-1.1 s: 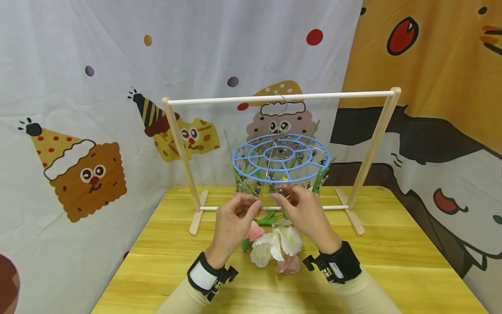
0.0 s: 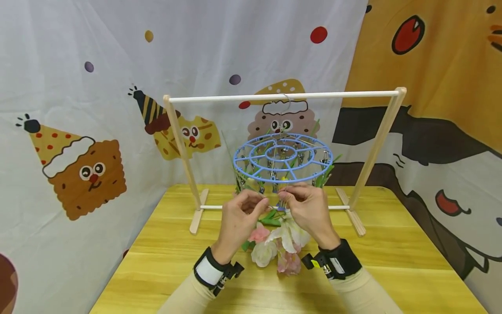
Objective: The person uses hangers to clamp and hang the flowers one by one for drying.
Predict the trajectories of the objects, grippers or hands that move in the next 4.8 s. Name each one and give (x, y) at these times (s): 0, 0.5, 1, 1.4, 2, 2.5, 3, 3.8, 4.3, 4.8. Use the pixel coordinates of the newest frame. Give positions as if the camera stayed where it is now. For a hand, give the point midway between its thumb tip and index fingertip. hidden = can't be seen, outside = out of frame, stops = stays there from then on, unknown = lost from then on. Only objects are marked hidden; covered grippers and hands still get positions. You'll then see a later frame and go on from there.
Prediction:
white lily flower: (289, 234) (290, 233) (291, 234) (286, 231) (291, 227) (301, 221) (308, 217) (315, 210) stops
left hand: (271, 203) (278, 202) (277, 202) (273, 205) (249, 209) (235, 229) (231, 241) (244, 248) (255, 241) (259, 232)
right hand: (281, 193) (280, 194) (279, 194) (278, 193) (293, 191) (305, 188) (315, 186) (300, 220) (263, 240) (266, 225)

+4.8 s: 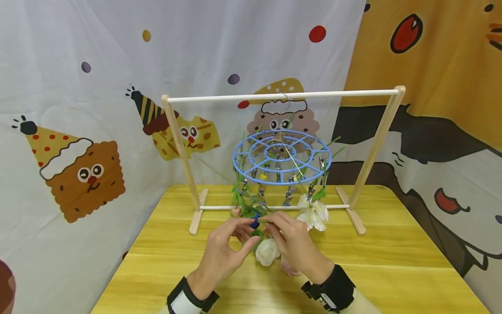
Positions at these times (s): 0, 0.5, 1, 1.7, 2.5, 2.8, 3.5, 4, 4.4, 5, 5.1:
light blue tulip: hidden (268, 234) (267, 232) (272, 244) (283, 249) (291, 256) (293, 256) (296, 253) (301, 250) (304, 243) (305, 238)
left hand: (259, 232) (263, 225) (269, 221) (269, 219) (277, 221) (281, 223) (286, 226) (291, 225) (291, 224) (274, 229) (270, 230)
right hand: (266, 225) (267, 217) (263, 211) (291, 197) (284, 199) (283, 199) (284, 198) (283, 199) (284, 198) (291, 193) (294, 193)

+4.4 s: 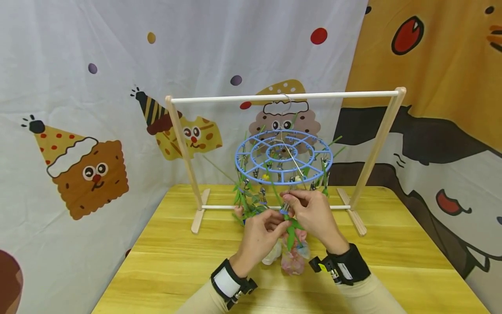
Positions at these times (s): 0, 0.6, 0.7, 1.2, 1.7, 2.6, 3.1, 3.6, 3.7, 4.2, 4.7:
light blue tulip: (302, 249) (305, 242) (306, 237) (312, 228) (317, 226) (314, 226) (314, 226) (314, 226) (314, 226) (314, 226) hidden
white rose with leaves: (271, 255) (271, 255) (271, 255) (271, 255) (271, 255) (274, 253) (284, 255) (280, 254) (280, 254) (276, 252) (267, 246)
left hand: (292, 223) (276, 228) (271, 229) (249, 230) (252, 236) (251, 245) (260, 243) (259, 226) (253, 215) (264, 224) (252, 222)
right hand: (285, 197) (292, 193) (295, 193) (308, 190) (317, 188) (321, 205) (276, 239) (275, 245) (277, 243) (269, 237) (274, 189)

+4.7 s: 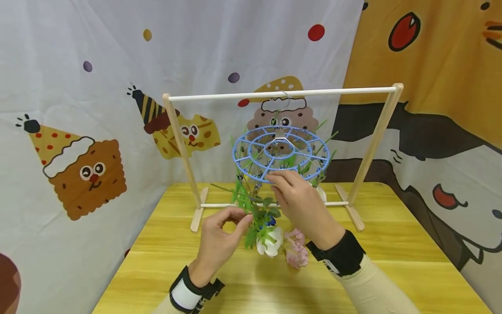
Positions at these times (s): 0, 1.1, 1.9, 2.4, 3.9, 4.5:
white rose with leaves: (270, 242) (252, 236) (251, 238) (254, 240) (256, 243) (262, 246)
left hand: (253, 219) (235, 212) (239, 212) (243, 214) (246, 217) (252, 219)
right hand: (273, 186) (308, 185) (339, 178) (308, 213) (317, 180) (327, 172)

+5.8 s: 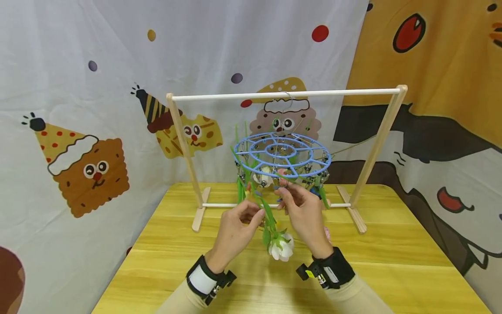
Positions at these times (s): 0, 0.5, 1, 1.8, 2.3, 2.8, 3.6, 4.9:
white rose with leaves: (281, 247) (286, 237) (290, 234) (295, 230) (293, 228) (290, 222) stops
left hand: (267, 213) (269, 207) (273, 204) (279, 201) (278, 203) (274, 205) (269, 230) (252, 230)
right hand: (282, 188) (281, 191) (284, 192) (285, 193) (285, 194) (294, 202) (306, 241) (296, 251)

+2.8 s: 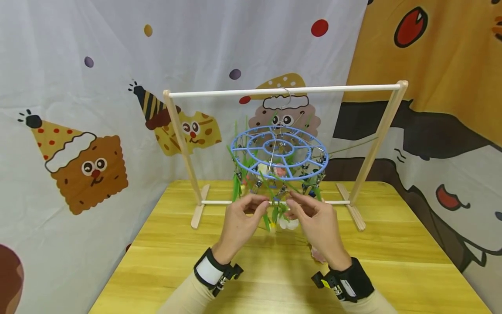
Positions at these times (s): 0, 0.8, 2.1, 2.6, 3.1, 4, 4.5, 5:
white rose with leaves: (288, 221) (288, 221) (288, 221) (288, 221) (288, 221) (285, 223) (300, 223) (310, 214)
pink lily flower: (317, 254) hidden (320, 239) (283, 267) (268, 268) (254, 253) (253, 249) (258, 250)
left hand: (272, 203) (267, 228) (250, 227) (257, 228) (254, 226) (240, 219) stops
right hand: (292, 200) (304, 239) (295, 249) (280, 247) (271, 245) (273, 179) (290, 182) (310, 180)

